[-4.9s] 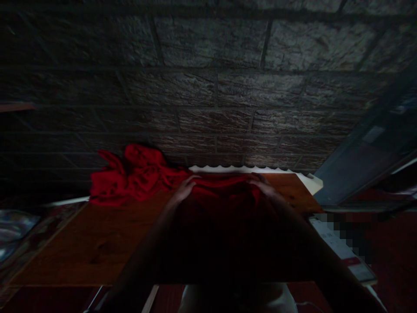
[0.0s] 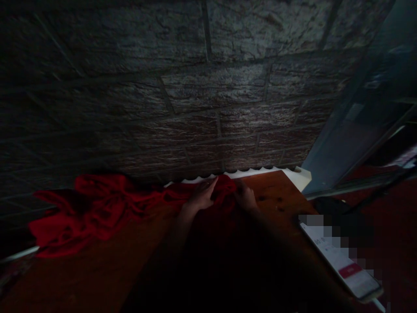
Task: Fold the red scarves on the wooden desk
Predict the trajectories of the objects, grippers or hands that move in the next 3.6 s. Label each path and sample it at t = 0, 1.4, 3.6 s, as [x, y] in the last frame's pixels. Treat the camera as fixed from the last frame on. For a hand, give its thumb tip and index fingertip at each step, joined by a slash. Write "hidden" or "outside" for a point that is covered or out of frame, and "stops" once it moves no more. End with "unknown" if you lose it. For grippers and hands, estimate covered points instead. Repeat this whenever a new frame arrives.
red scarf: [220, 204] [199, 196] [207, 195]
left hand: [214, 198]/[219, 177] [171, 181]/[176, 174] [173, 176]/[177, 172]
right hand: [233, 190]/[232, 182] [224, 181]/[221, 173] [235, 174]/[232, 171]

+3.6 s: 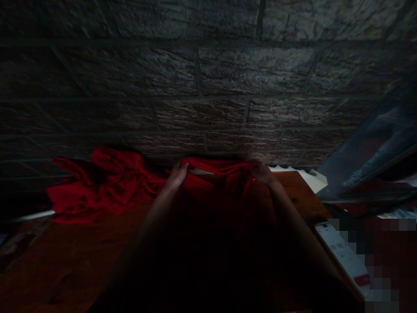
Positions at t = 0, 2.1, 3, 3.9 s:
red scarf: [220, 184] [207, 181] [205, 180] [215, 180]
left hand: [188, 161]/[192, 157] [182, 150]/[187, 147] [182, 149]/[184, 146] [182, 146]/[190, 143]
right hand: [250, 168]/[246, 164] [219, 185]/[232, 161] [223, 184]/[225, 167] [238, 163]/[242, 160]

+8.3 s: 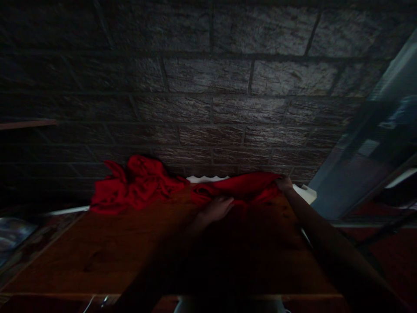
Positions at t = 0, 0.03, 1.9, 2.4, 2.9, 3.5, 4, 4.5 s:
red scarf: [238, 193] [238, 193] [235, 199] [234, 199] [233, 199] [231, 198] [229, 196] [229, 195]
left hand: [234, 205]/[235, 205] [234, 204]/[234, 204] [214, 178]/[212, 178] [205, 180]/[205, 173] [203, 186]/[202, 175] [202, 186]/[202, 176] [209, 187]/[206, 179] [208, 191]/[204, 177]

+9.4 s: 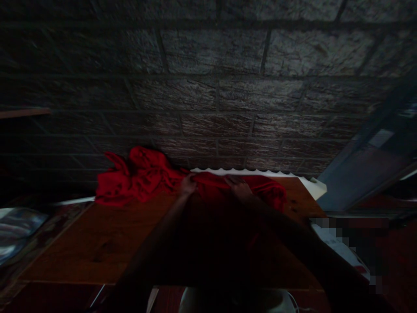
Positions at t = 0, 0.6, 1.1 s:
right hand: [233, 187]/[225, 178] [233, 192]/[225, 183] [236, 196]/[227, 187]

